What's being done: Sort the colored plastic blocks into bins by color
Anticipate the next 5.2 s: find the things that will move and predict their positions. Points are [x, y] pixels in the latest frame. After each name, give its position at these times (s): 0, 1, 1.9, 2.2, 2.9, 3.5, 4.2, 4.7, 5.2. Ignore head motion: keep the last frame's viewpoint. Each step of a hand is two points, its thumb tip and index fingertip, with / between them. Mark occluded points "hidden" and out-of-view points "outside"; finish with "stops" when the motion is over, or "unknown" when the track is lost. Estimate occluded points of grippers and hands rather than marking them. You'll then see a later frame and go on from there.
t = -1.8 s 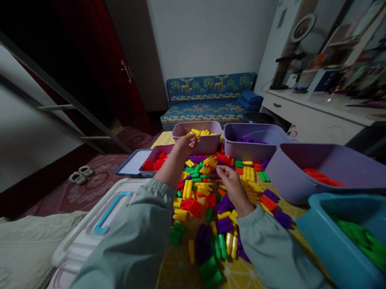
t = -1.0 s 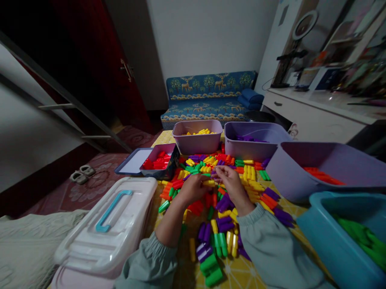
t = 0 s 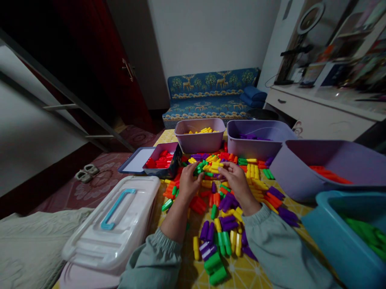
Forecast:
yellow plastic block: [214, 168] [215, 145] hidden hidden hidden hidden hidden hidden hidden
right hand: [217, 168]/[220, 166] [214, 135]/[215, 137] [253, 181]/[258, 171] [244, 182]/[249, 174] [258, 174]/[256, 170] [254, 164]/[260, 159] [255, 165]/[260, 164] [248, 162]/[248, 162] unknown

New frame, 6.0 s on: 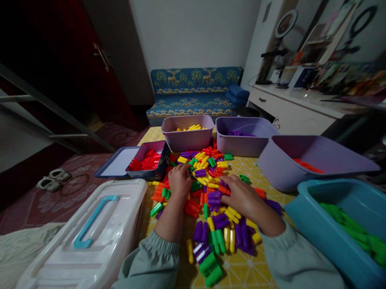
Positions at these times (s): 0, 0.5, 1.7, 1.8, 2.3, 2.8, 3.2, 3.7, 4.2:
purple plastic block: hidden [210, 163] [235, 125] hidden hidden hidden hidden hidden hidden
yellow plastic block: hidden hidden hidden hidden hidden [202, 165] [201, 163] [193, 153] [191, 121]
left hand: [187, 171]/[191, 167] [192, 169]/[194, 165] [201, 171]/[203, 169] [201, 172]/[203, 170] [201, 173]/[203, 171] [200, 169]/[199, 162] [198, 168]/[197, 163] [192, 157]/[190, 151] [191, 119]/[189, 116]
right hand: [224, 195]/[220, 177] [208, 165]/[204, 158] [235, 128]/[241, 119] [235, 129]/[242, 121] [241, 182]/[234, 176] [206, 166]/[205, 164] [210, 162]/[212, 160] [214, 164]/[216, 160] [214, 164]/[215, 161]

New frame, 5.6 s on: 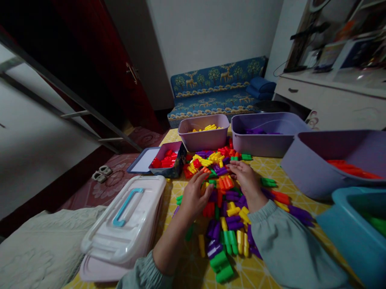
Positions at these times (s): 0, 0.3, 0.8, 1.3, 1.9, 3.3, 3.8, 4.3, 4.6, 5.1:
red plastic block: hidden hidden hidden hidden hidden hidden [226, 163] [220, 164] [220, 168] [221, 167]
left hand: [213, 185]/[212, 174] [207, 165]/[205, 159] [207, 166]/[200, 163] [202, 155]/[203, 153] [198, 162]/[198, 158] [215, 156]/[212, 161] [222, 171]/[223, 163] [218, 170]/[216, 165] [215, 168]/[214, 163] [211, 177]/[216, 165]
right hand: [229, 165]/[229, 163] [229, 165]/[230, 163] [229, 165]/[230, 163] [230, 166]/[230, 165] [230, 166]/[229, 164] [228, 166]/[230, 164] [227, 163]/[227, 161] [226, 163]/[224, 164] [221, 172]/[217, 161] [224, 171]/[218, 165]

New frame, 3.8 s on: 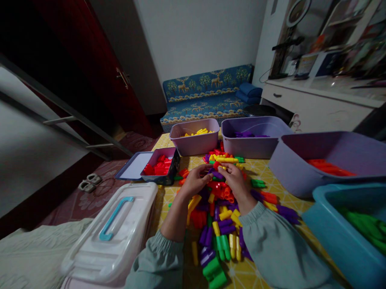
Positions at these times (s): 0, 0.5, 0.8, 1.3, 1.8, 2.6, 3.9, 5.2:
red plastic block: [217, 166] [211, 168] [211, 172] [213, 171] [215, 173] hidden hidden hidden
left hand: [213, 175]/[215, 166] [209, 174]/[208, 169] [207, 172]/[206, 167] [204, 181]/[208, 169] [204, 178]/[209, 172] [204, 170]/[206, 167] [222, 192]/[221, 181] [179, 159]/[193, 161]
right hand: [218, 167]/[219, 165] [217, 167]/[215, 168] [213, 176]/[209, 165] [216, 175]/[210, 168] [214, 175]/[213, 169] [219, 166]/[218, 167] [244, 133]/[252, 129] [207, 179]/[208, 174]

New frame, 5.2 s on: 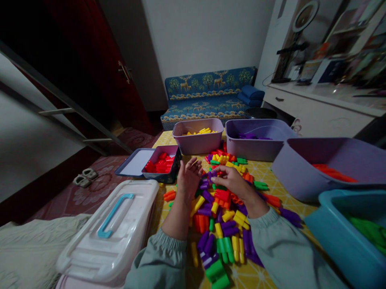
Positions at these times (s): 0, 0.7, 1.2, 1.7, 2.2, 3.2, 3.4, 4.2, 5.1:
purple plastic block: hidden [204, 174] [215, 174] [243, 143] [248, 134] hidden hidden hidden hidden
yellow plastic block: hidden hidden hidden hidden hidden [201, 170] [203, 171] [193, 129] hidden
yellow plastic block: hidden hidden hidden hidden hidden [229, 172] [230, 171] [229, 171] [221, 167]
left hand: [183, 158]/[197, 160] [210, 179]/[209, 172] [212, 181]/[219, 165] [214, 180]/[214, 171] [214, 180]/[218, 170] [203, 167]/[205, 168] [202, 166]/[205, 167] [193, 126]/[192, 122] [219, 171]/[218, 164]
right hand: [211, 179]/[212, 174] [217, 172]/[219, 167] [217, 175]/[221, 174] [244, 144]/[247, 137] [242, 137]/[249, 128] [223, 169]/[223, 169] [226, 168]/[226, 166] [224, 172]/[223, 168] [223, 169]/[223, 163]

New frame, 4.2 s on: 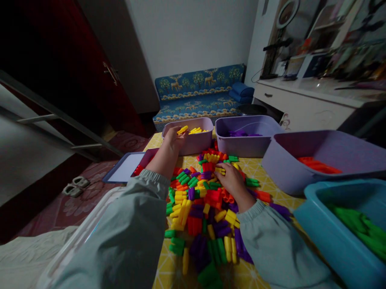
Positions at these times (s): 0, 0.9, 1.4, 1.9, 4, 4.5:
yellow plastic block: [221, 170] [212, 166] [194, 166] [200, 173] hidden hidden
left hand: [181, 127]/[180, 123] [210, 171]/[209, 163] [194, 167]/[192, 163] [197, 174]/[197, 170] [209, 194]/[211, 183] [181, 183]/[186, 172]
right hand: [216, 171]/[215, 167] [214, 169]/[214, 163] [209, 175]/[206, 168] [213, 181]/[210, 175] unknown

